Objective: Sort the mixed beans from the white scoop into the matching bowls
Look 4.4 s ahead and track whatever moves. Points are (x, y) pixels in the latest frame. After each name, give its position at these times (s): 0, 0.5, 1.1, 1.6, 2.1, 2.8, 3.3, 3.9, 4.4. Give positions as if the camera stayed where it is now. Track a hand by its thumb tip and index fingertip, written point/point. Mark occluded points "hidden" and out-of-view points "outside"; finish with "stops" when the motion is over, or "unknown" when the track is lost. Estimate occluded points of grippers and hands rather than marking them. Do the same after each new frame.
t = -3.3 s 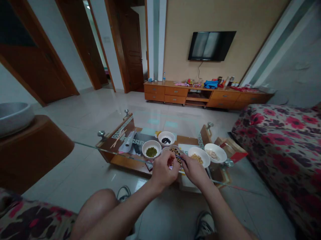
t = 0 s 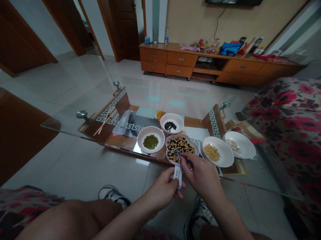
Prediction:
purple tweezers: (184, 158) (187, 158) (226, 150) (199, 157) (191, 158) (189, 158) (189, 156) (188, 155) (174, 151)
right hand: (183, 158)/(181, 156) (188, 160)/(185, 156) (224, 151)/(226, 150) (199, 157)/(198, 156) (190, 159)/(188, 157) (189, 159)/(187, 157) (188, 157)/(186, 154) (188, 157)/(186, 153) (174, 151)/(171, 146)

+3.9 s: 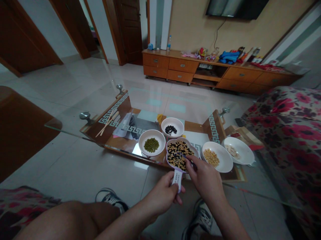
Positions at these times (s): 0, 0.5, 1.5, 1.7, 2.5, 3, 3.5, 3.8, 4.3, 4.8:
purple tweezers: (188, 159) (175, 155) (180, 162) (179, 162) (179, 162) (179, 161) (179, 161) (179, 161) (179, 160) (173, 155)
right hand: (188, 161)/(186, 158) (174, 155)/(171, 150) (180, 162)/(178, 162) (179, 162)/(177, 162) (179, 162)/(177, 161) (178, 161)/(176, 162) (178, 162)/(176, 161) (178, 162)/(176, 160) (179, 160)/(176, 157) (172, 156)/(170, 151)

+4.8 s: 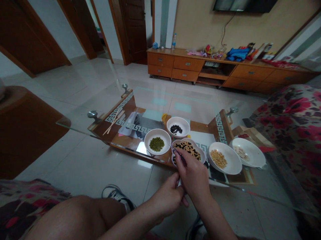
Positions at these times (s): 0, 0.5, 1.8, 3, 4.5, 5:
purple tweezers: (179, 155) (186, 161) (185, 161) (190, 158) (185, 163) (185, 163)
left hand: (189, 184)/(192, 177) (186, 188)/(193, 182) stops
right hand: (178, 156)/(176, 150) (186, 162)/(185, 160) (184, 161)/(182, 160) (188, 158)/(187, 154) (184, 163)/(182, 161) (184, 163)/(182, 161)

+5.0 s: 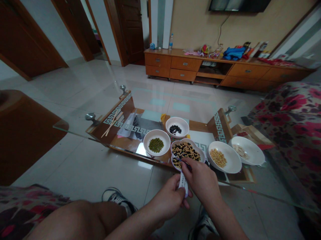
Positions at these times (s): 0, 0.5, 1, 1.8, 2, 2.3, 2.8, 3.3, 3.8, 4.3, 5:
purple tweezers: (185, 163) (185, 164) (185, 164) (207, 165) (223, 163) (237, 165) (210, 162) (195, 166) (195, 167) (195, 167) (191, 159)
right hand: (184, 163)/(182, 161) (185, 164)/(183, 163) (184, 164)/(183, 162) (204, 164)/(201, 159) (220, 164)/(219, 159) (235, 165)/(235, 163) (208, 162)/(207, 160) (196, 167)/(195, 168) (196, 168)/(196, 169) (195, 168)/(195, 169) (190, 158)/(187, 157)

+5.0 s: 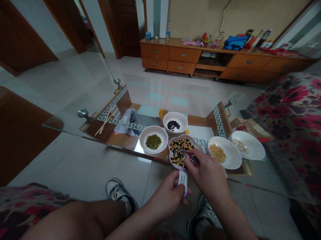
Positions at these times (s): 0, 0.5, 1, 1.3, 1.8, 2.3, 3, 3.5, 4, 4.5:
purple tweezers: (190, 156) (179, 153) (188, 159) (188, 164) (187, 164) (187, 164) (187, 164) (186, 162) (174, 152) (186, 160)
right hand: (188, 155)/(186, 154) (177, 153)/(175, 149) (187, 159)/(187, 158) (189, 165)/(187, 164) (187, 166)/(186, 165) (187, 165)/(185, 165) (187, 165)/(184, 164) (186, 163)/(184, 162) (174, 154)/(171, 151) (185, 160)/(184, 158)

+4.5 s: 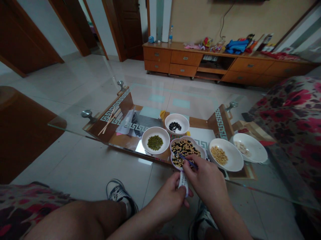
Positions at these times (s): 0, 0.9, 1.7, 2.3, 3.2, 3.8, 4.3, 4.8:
purple tweezers: (188, 161) (186, 161) (187, 160) (179, 156) (190, 161) (190, 162) (190, 160) (177, 158)
right hand: (187, 161)/(186, 159) (185, 162)/(184, 162) (186, 159)/(184, 157) (178, 156)/(175, 151) (191, 162)/(190, 163) (190, 162)/(189, 163) (189, 160)/(188, 160) (177, 158)/(174, 155)

